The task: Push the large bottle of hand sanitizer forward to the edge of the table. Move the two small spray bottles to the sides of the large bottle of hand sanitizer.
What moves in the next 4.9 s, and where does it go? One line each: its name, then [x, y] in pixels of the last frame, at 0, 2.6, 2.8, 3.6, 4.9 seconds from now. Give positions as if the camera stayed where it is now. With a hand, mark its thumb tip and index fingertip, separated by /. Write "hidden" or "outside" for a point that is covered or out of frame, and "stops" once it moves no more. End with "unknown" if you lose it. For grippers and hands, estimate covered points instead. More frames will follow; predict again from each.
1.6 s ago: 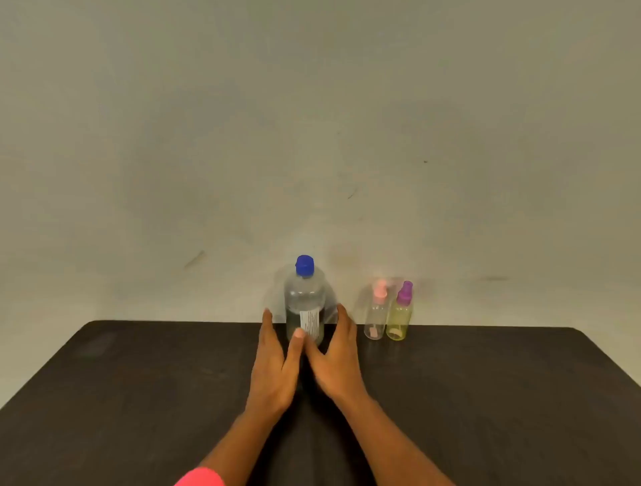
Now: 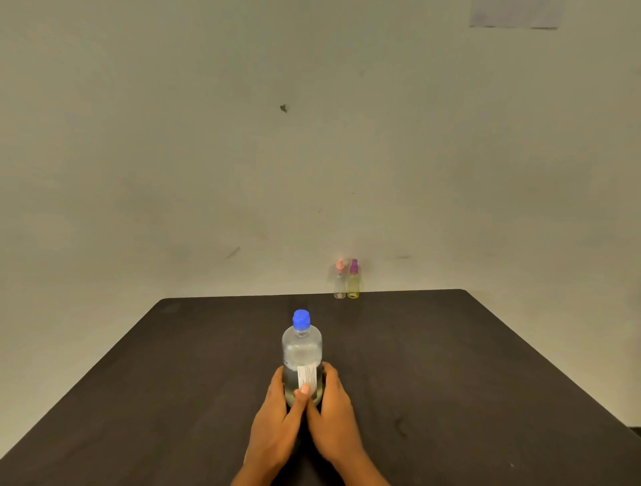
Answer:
small clear spray bottle: [340, 286] [340, 286] [340, 286] [340, 286] [274, 343]
small yellow spray bottle: [354, 286] [354, 286] [354, 286] [353, 281] [342, 338]
pink spray nozzle: [340, 266] [340, 266] [340, 266] [340, 266] [267, 320]
purple spray nozzle: [354, 267] [354, 267] [354, 267] [353, 267] [346, 321]

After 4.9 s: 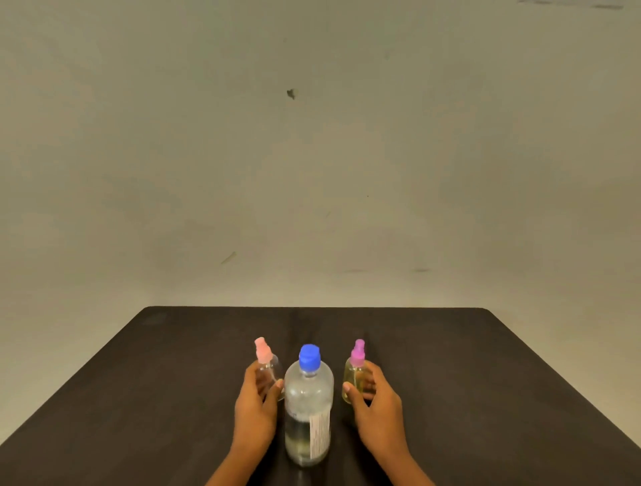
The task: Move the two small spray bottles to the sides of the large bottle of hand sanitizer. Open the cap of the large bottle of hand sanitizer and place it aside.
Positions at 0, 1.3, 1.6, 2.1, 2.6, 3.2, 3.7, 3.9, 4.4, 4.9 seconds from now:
small clear spray bottle: [269, 376] [391, 436] [385, 431] [383, 426] [382, 432] stops
small yellow spray bottle: [354, 380] [425, 440] [420, 433] [411, 429] stops
pink spray nozzle: [262, 350] [393, 401] [386, 396] [385, 392] [389, 400] stops
purple spray nozzle: [358, 352] [424, 400] [419, 394] [410, 387] [416, 392] stops
left hand: [282, 386]/[278, 362] [403, 451]/[396, 415] [393, 449]/[378, 408] [388, 443]/[377, 401] [352, 456]/[347, 425] [329, 400]/[292, 362] stops
right hand: [344, 389]/[353, 363] [410, 452]/[421, 416] [411, 448]/[417, 405] [400, 447]/[415, 404] [401, 379]/[401, 350] [297, 361]/[292, 341] [287, 356]/[306, 348] [309, 365]/[291, 357] [309, 367]/[294, 363] [298, 362]/[301, 353]

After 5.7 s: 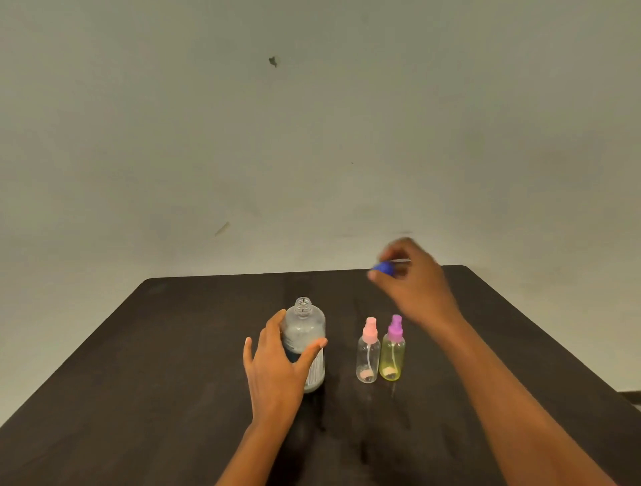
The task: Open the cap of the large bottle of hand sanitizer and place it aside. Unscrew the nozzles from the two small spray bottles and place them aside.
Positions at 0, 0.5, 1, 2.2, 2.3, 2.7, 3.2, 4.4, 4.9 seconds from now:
large clear hand sanitizer bottle: [304, 346] [308, 346] [316, 365] [439, 310] [439, 313] stops
blue bottle cap: [384, 269] [469, 351] stops
small clear spray bottle: [368, 361] [368, 361] [368, 361] [368, 361] [368, 361] [369, 358] [344, 361] [332, 372] [336, 371]
pink spray nozzle: [370, 330] [370, 330] [370, 330] [370, 330] [370, 330] [372, 329] [359, 328] [344, 344] [352, 341]
left hand: [322, 337]/[285, 308] [322, 338]/[285, 308] [331, 356]/[297, 328] [372, 363]/[331, 325] [378, 361]/[336, 321] [387, 363]/[365, 334] [361, 359]/[357, 338] [349, 379]/[339, 354] [351, 376]/[341, 351]
right hand: [370, 271]/[380, 261] [462, 356]/[473, 344] [376, 331]/[386, 296] [407, 318]/[443, 287] [406, 321]/[444, 291] [433, 300]/[460, 275] [338, 326]/[350, 323] [328, 349]/[338, 342] [347, 346]/[342, 338]

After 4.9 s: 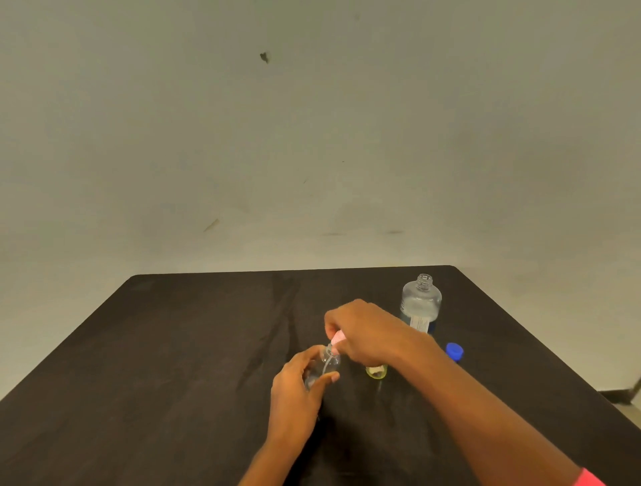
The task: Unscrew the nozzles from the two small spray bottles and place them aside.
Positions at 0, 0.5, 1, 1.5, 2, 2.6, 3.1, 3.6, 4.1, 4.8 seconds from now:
small clear spray bottle: [322, 369] [309, 364] [275, 360] stops
small yellow spray bottle: [376, 371] [376, 371] [376, 371] [376, 371] [359, 354] [318, 351] [321, 358] stops
pink spray nozzle: [338, 339] [358, 285] [325, 342] [331, 352] stops
purple spray nozzle: [383, 325] [383, 325] [383, 325] [376, 324] [369, 322] [342, 321] [347, 332] [353, 327] stops
left hand: [337, 374]/[327, 349] [318, 372]/[305, 347] [287, 365]/[269, 342] [290, 369]/[259, 330] [294, 370]/[271, 347] [341, 352]/[324, 329] [345, 359]/[331, 336] stops
right hand: [334, 344]/[329, 336] [338, 286]/[346, 276] [316, 338]/[329, 329] [357, 321]/[358, 294] [355, 328]/[364, 319] [325, 332]/[333, 323] [326, 320]/[339, 338] [326, 324]/[338, 333] [329, 331]/[337, 333] [327, 333]/[339, 332]

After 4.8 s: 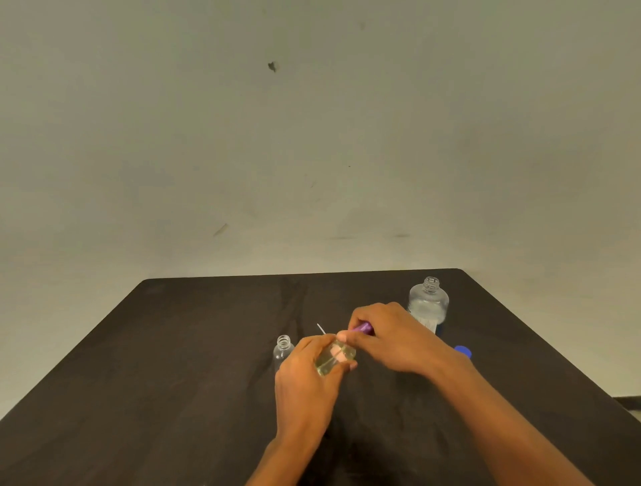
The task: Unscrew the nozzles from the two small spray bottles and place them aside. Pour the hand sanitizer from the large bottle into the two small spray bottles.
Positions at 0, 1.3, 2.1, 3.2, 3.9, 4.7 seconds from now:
large clear hand sanitizer bottle: [428, 313] [428, 313] [428, 313] [428, 313] [421, 318] [400, 357]
small clear spray bottle: [281, 355] [281, 355] [281, 355] [281, 355] [285, 362] [290, 368]
purple spray nozzle: [362, 329] [403, 297] [375, 350] [354, 363] stops
left hand: [357, 362]/[342, 338] [342, 359]/[328, 342] [340, 368]/[319, 341] [316, 364]/[270, 336] [300, 367]/[273, 342] [304, 372]/[288, 349]
right hand: [336, 335]/[347, 334] [382, 301]/[379, 289] [362, 351]/[378, 341] [381, 332]/[381, 329] [402, 310]/[453, 292] [376, 353]/[418, 326]

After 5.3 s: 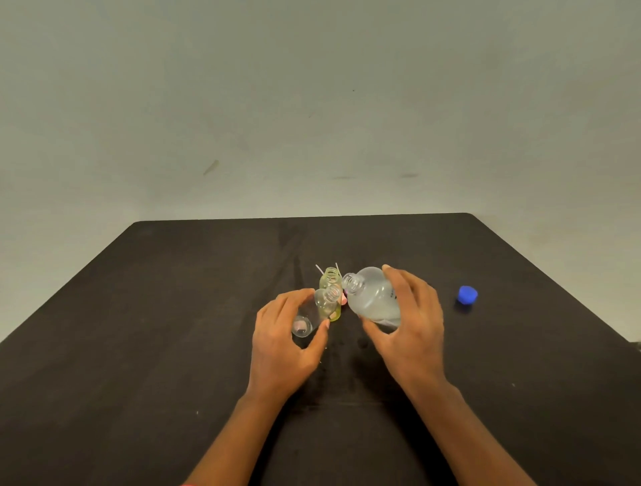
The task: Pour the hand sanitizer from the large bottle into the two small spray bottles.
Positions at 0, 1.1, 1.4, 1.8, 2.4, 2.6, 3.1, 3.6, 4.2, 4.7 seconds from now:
large clear hand sanitizer bottle: [384, 298] [388, 296] [393, 295] [394, 295] [397, 294] stops
right hand: [365, 315]/[387, 269] [370, 315]/[386, 265] [374, 313]/[387, 262] [375, 313]/[386, 262] [379, 312]/[386, 263] [379, 311]/[386, 263] [384, 309]/[385, 263] stops

